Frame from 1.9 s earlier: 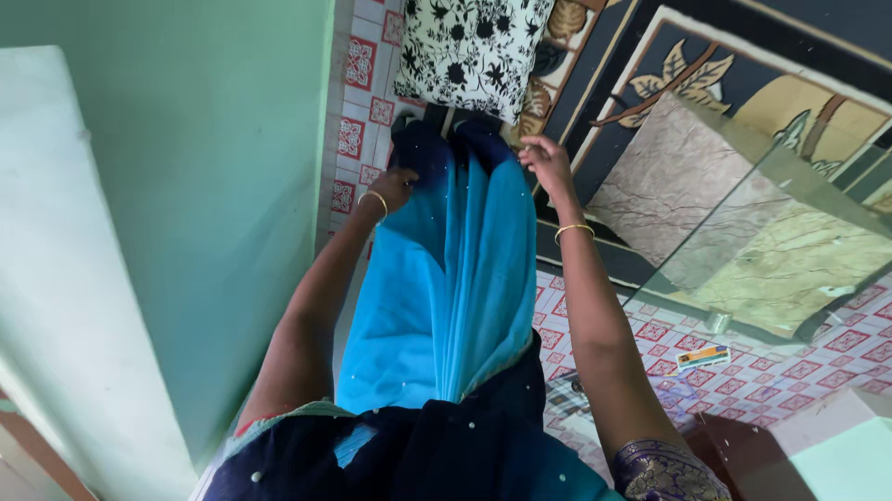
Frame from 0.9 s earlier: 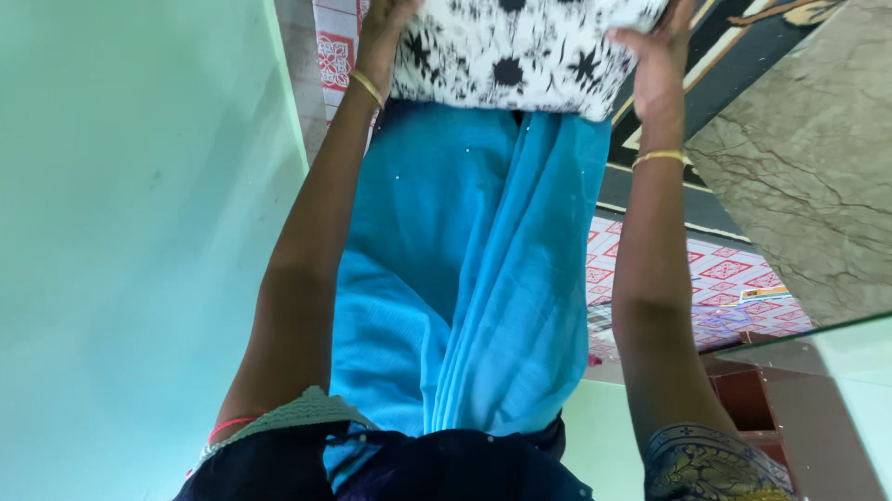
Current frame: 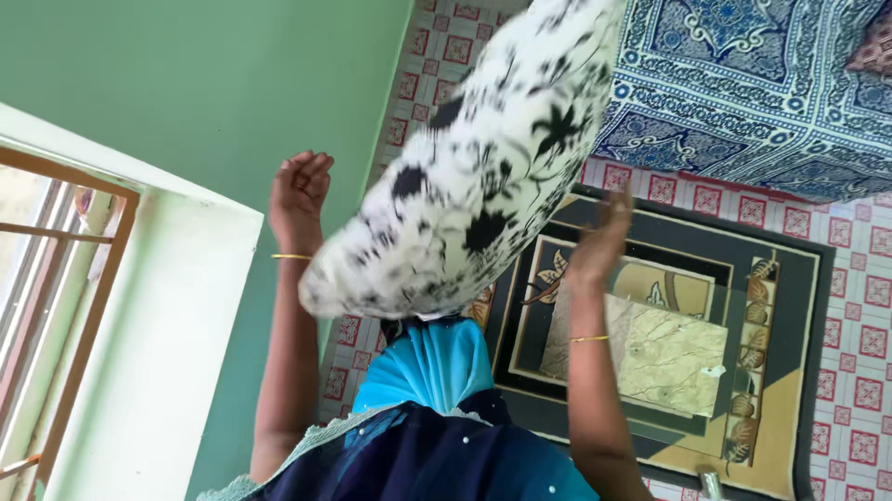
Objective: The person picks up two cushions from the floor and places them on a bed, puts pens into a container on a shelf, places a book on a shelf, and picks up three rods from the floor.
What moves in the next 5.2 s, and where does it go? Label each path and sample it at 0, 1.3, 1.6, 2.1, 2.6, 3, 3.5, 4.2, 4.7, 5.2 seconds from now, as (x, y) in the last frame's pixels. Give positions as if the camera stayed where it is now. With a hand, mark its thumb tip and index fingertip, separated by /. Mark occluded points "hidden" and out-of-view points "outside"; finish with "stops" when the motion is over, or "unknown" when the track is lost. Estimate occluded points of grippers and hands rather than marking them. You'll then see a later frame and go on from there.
black and white floral cushion: (474, 174) (515, 49) (498, 77) outside outside outside outside outside outside outside
left hand: (303, 174)/(321, 161) outside (445, 69)/(459, 73) outside outside outside outside outside outside (551, 18)/(537, 20)
right hand: (606, 207)/(619, 183) (592, 66)/(588, 36) (536, 93)/(520, 85) outside outside outside outside outside outside (704, 82)/(698, 84)

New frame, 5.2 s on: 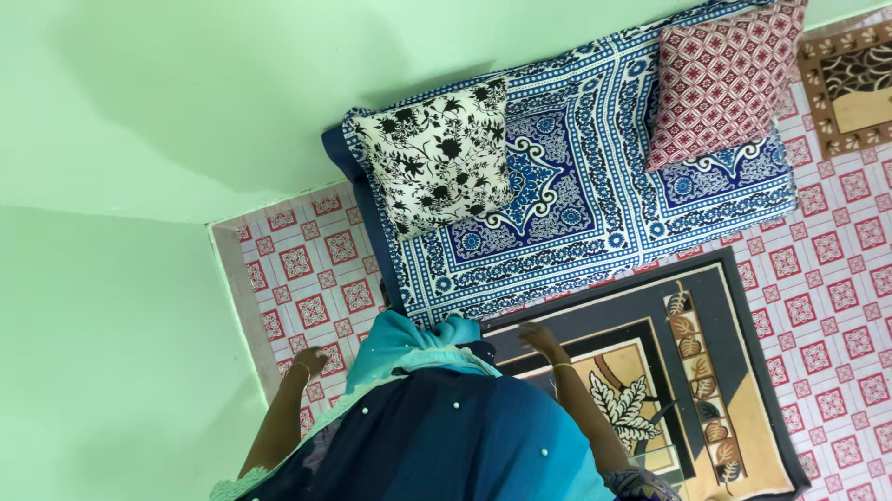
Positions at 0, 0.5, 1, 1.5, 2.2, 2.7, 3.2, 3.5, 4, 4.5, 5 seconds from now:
left hand: (338, 348)/(329, 338) (354, 263)/(359, 253) (349, 333)/(355, 329) (398, 365)/(403, 359) (446, 363)/(448, 357) (523, 324)/(523, 318) (656, 329)/(651, 326) (707, 320)/(702, 321) (879, 331)/(872, 330) outside outside
right hand: (512, 330)/(510, 318) (527, 355)/(532, 347) (462, 467)/(467, 461) outside outside outside/(568, 493) outside outside (746, 490)/(739, 483) outside outside

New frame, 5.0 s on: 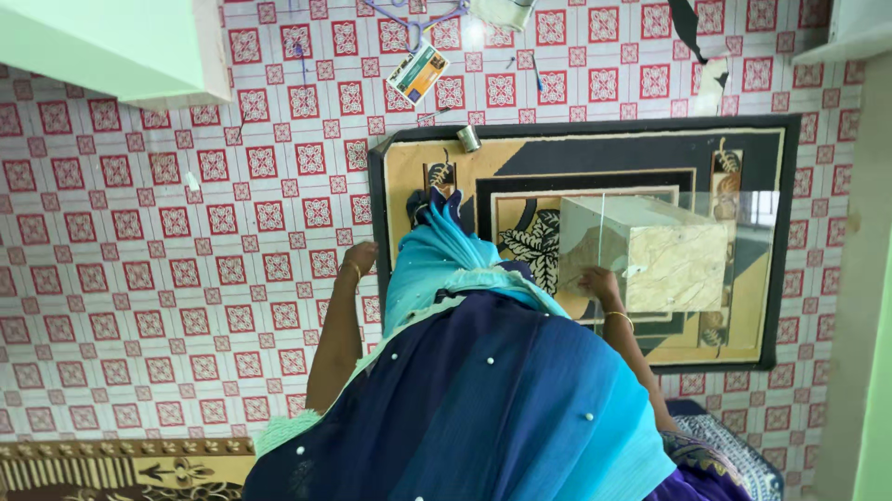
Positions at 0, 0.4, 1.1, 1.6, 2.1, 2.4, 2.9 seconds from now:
left hand: (383, 246)/(383, 244) (391, 160)/(392, 155) (474, 104)/(472, 101) (515, 22)/(514, 24) outside outside/(559, 6) (670, 4)/(656, 13)
right hand: (582, 264)/(575, 261) (558, 255)/(553, 252) (690, 127)/(680, 125) (695, 78)/(685, 79) outside outside outside

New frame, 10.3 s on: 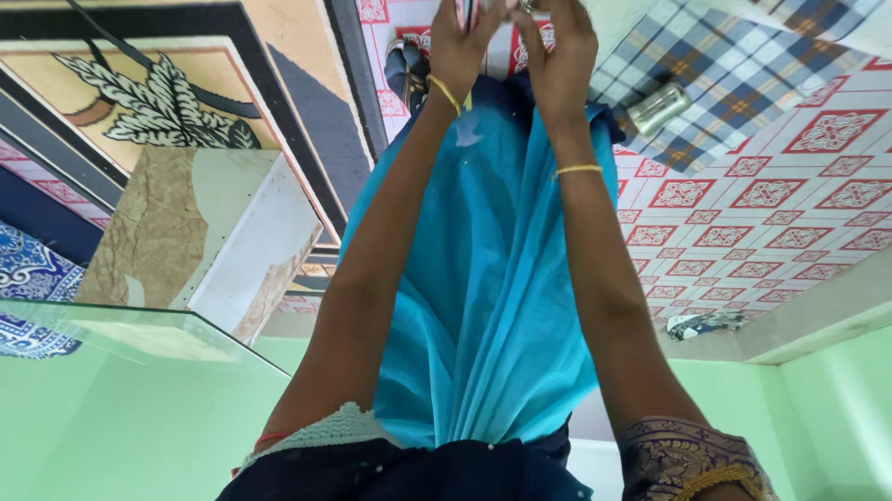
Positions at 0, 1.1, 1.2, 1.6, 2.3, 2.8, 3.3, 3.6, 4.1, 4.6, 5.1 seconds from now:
steel tumbler: (531, 8) hidden hidden outside outside outside outside outside outside outside outside
bunch of pens: (468, 14) outside outside outside outside outside outside outside outside outside outside
left hand: (508, 24)/(492, 12) outside outside outside outside outside outside outside outside outside outside
right hand: (523, 32)/(542, 21) outside outside outside outside outside outside outside outside outside outside

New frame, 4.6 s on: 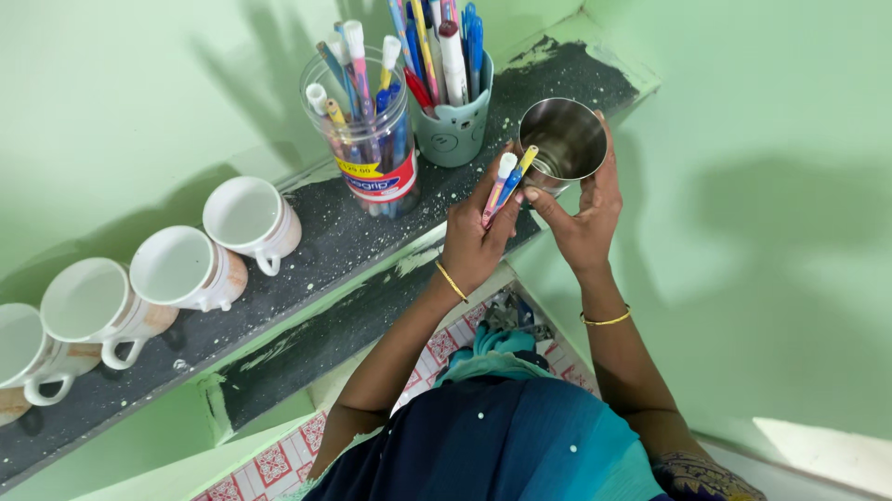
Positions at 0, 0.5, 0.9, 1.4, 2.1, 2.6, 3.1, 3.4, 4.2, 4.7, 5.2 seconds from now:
steel tumbler: (560, 145) (544, 57) (535, 48) (517, 75) (517, 75) (517, 75) (517, 75) (517, 75) (517, 75) (517, 75) hidden
bunch of pens: (506, 185) (524, 144) (516, 146) (454, 190) (434, 150) outside outside (364, 88) hidden hidden hidden
left hand: (518, 197)/(508, 146) (528, 158)/(498, 101) (532, 155)/(513, 113) (481, 189)/(493, 181) (456, 186)/(428, 129) (338, 102)/(314, 21) (333, 92)/(287, 14) (341, 97)/(307, 28) (478, 305)/(487, 273) (442, 451)/(435, 441) outside/(449, 492)
right hand: (524, 190)/(589, 120) (519, 126)/(567, 55) (520, 122)/(560, 56) (490, 236)/(501, 191) (438, 207)/(435, 183) (353, 30)/(350, 24) (312, 56)/outside (328, 38)/(338, 30) (481, 293)/(470, 282) (537, 328)/(535, 333) (499, 317)/(496, 319)

